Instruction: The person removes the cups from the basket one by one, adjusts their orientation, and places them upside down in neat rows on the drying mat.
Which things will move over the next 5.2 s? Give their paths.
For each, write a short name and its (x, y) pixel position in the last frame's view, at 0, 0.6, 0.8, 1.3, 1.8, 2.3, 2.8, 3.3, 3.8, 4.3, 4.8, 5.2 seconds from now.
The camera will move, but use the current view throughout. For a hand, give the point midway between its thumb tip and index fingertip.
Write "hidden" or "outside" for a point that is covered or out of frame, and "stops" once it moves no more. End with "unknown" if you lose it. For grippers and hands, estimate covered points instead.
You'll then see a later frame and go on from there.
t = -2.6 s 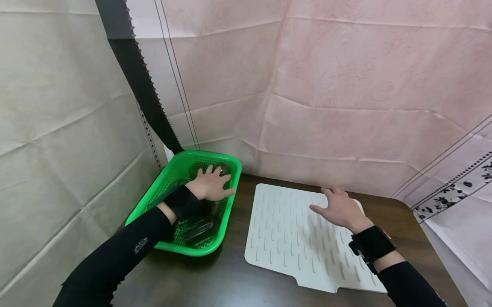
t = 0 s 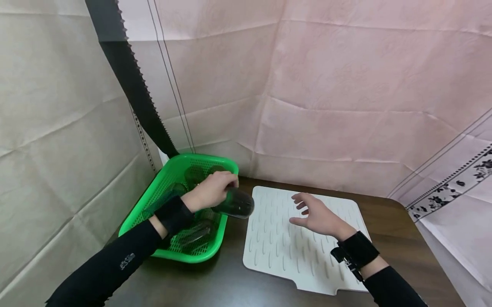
dark gray translucent cup: (234, 203) (261, 204) (265, 203) (267, 203) (277, 200) (273, 201) (269, 192) (264, 188) (262, 188) (264, 188) (271, 189) (271, 189)
left hand: (232, 188) (249, 190) (257, 190) (259, 190) (228, 195) (215, 195) (216, 196) (217, 200) unknown
right hand: (288, 209) (280, 202) (280, 197) (276, 197) (284, 194) (275, 193) (271, 187) (264, 183) (262, 184) (263, 183) (276, 196) (292, 211)

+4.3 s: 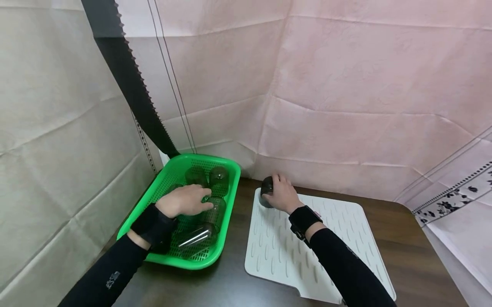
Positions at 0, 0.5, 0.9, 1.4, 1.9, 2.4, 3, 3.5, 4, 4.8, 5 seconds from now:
teal translucent cup: (163, 212) (163, 212) (163, 212) (171, 221) (181, 212) (201, 196) (230, 194) (254, 209) (272, 210) (278, 210) (286, 204)
left hand: (211, 200) (195, 191) (185, 197) (180, 206) (191, 196) (202, 185) (223, 183) (245, 194) (258, 196) (264, 196) (253, 198)
right hand: (266, 185) (279, 200) (296, 215) (305, 219) (305, 219) (303, 220) (300, 219) (289, 220) (274, 211) (277, 209) (285, 207)

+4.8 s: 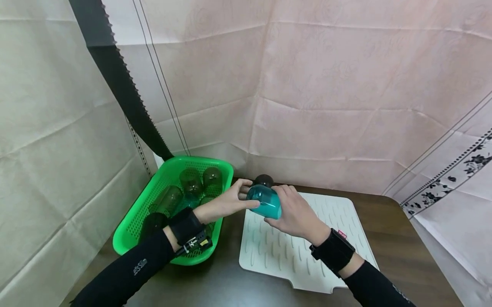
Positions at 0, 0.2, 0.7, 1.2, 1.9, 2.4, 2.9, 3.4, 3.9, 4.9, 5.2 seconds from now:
teal translucent cup: (264, 202) (273, 198) (292, 199) (303, 196) (298, 194) stops
left hand: (254, 192) (244, 194) (225, 197) (218, 198) (214, 200) (211, 198) (206, 204) (203, 211) (205, 211) (205, 194) (200, 193)
right hand: (266, 204) (274, 203) (291, 198) (302, 194) (299, 194) (301, 194) (308, 203) (314, 225) (313, 230) (310, 229) (308, 229)

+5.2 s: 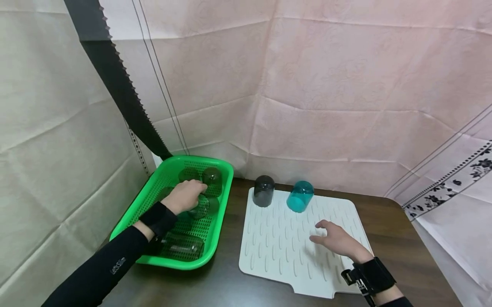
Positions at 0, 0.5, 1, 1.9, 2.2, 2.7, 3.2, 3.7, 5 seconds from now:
pink translucent cup: (201, 206) (201, 197) (228, 200) (261, 214) (262, 216) (264, 220) (292, 226) (313, 224) (340, 205)
left hand: (200, 194) (192, 186) (213, 191) (245, 202) (247, 204) (249, 206) (229, 212) (222, 207) (212, 210)
right hand: (310, 232) (309, 230) (296, 221) (277, 204) (272, 204) (272, 209) (296, 216) (314, 213) (337, 198)

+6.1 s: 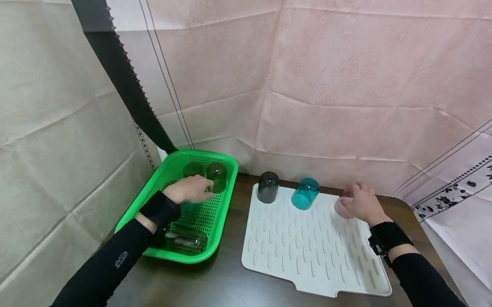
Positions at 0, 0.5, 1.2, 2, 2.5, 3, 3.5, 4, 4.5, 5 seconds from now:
amber translucent cup: (217, 177) (217, 177) (218, 175) (214, 178) (212, 178) (220, 183) (253, 206) (266, 218) stops
left hand: (212, 197) (212, 173) (220, 171) (219, 171) (209, 173) (216, 178) (243, 198) (255, 213) (259, 215) (248, 206)
right hand: (341, 197) (332, 210) (326, 232) (319, 234) (311, 235) (303, 227) (282, 215) (268, 221) stops

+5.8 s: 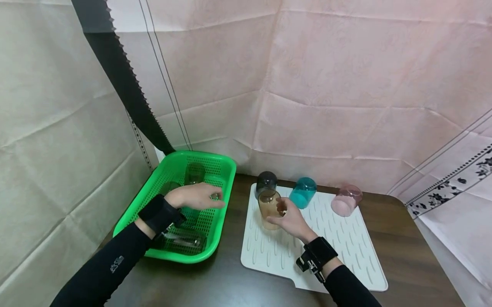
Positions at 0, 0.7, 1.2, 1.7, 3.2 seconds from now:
left hand: (220, 206) (204, 193) (199, 190) (198, 192) (199, 188)
right hand: (269, 209) (265, 208) (267, 209) (287, 214) (316, 219)

